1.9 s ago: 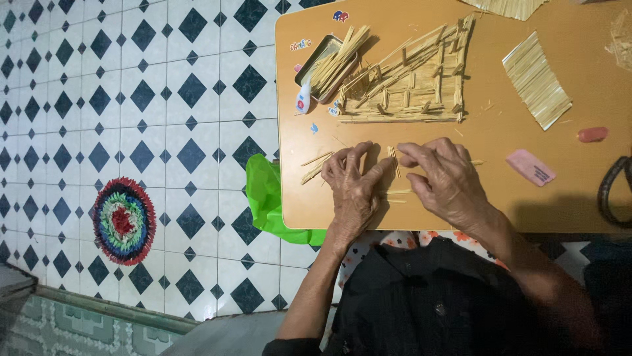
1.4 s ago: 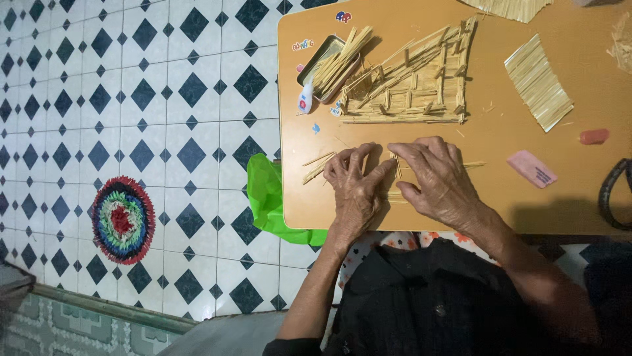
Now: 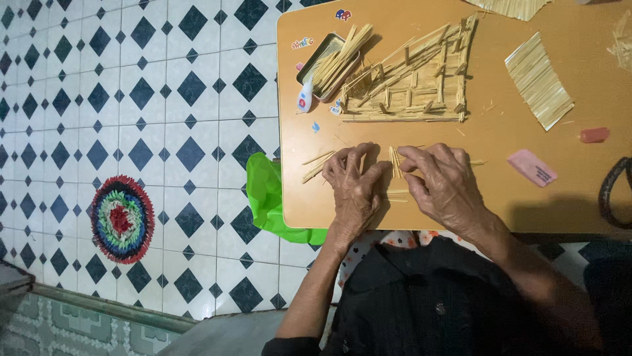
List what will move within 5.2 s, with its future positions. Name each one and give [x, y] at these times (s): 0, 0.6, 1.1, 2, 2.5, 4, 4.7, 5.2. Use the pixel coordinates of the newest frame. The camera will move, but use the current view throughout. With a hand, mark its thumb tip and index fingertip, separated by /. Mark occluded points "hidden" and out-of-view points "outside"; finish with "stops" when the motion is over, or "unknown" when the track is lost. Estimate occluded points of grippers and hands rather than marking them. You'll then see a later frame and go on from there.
left hand: [381, 169]/[386, 174] [379, 175]/[384, 180] [383, 175]/[386, 176] [395, 177]/[388, 172] [391, 173]/[392, 167] [392, 187]/[382, 156] [374, 182]/[372, 159] [380, 181]/[385, 172]
right hand: [409, 176]/[398, 153] [409, 172]/[396, 152] [412, 173]/[398, 151] [411, 164]/[392, 131] [414, 168]/[398, 138] [407, 180]/[391, 139] [398, 183]/[388, 137] [407, 182]/[395, 145]

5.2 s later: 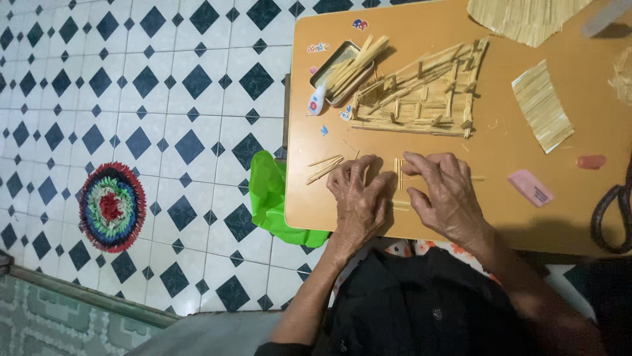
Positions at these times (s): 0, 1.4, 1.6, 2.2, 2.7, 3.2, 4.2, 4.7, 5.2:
left hand: [385, 189]/[391, 180] [395, 192]/[387, 187] [396, 190]/[389, 187] [396, 190]/[389, 188] [392, 192]/[389, 188] [393, 188]/[388, 187] [400, 189]/[391, 187] [402, 190]/[391, 188] [396, 186]/[391, 186]

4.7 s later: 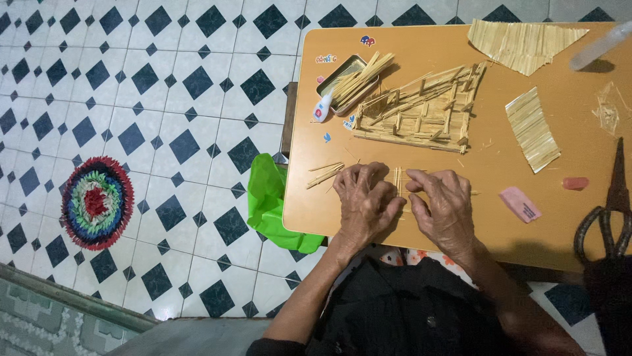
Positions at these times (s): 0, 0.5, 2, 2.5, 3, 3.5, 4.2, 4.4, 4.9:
left hand: [401, 199]/[391, 196] [396, 195]/[390, 194] [392, 195]/[390, 193] [398, 197]/[384, 196] [398, 200]/[388, 190] [395, 201]/[396, 191] [394, 192]/[399, 182] [393, 197]/[399, 182] [382, 194]/[384, 188]
right hand: [414, 194]/[408, 173] [412, 193]/[405, 170] [418, 186]/[407, 161] [413, 180]/[401, 148] [417, 184]/[409, 153] [414, 189]/[404, 162] [417, 189]/[411, 163] [418, 191]/[412, 163] [420, 194]/[417, 164]

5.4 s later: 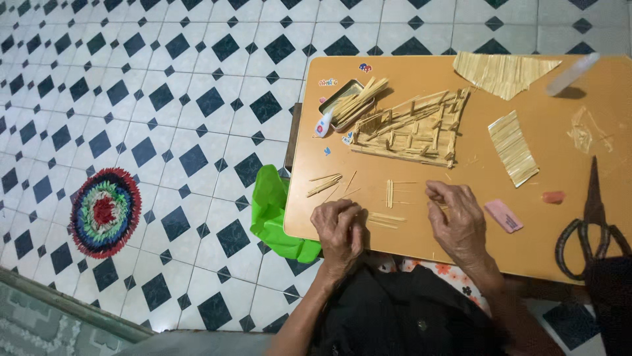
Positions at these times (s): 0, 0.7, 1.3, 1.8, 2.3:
left hand: [360, 215]/[362, 209] [341, 218]/[343, 210] [368, 214]/[366, 185] [373, 214]/[371, 183] [373, 210]/[375, 178]
right hand: [432, 203]/[427, 185] [428, 194]/[423, 181] [418, 196]/[409, 181] stops

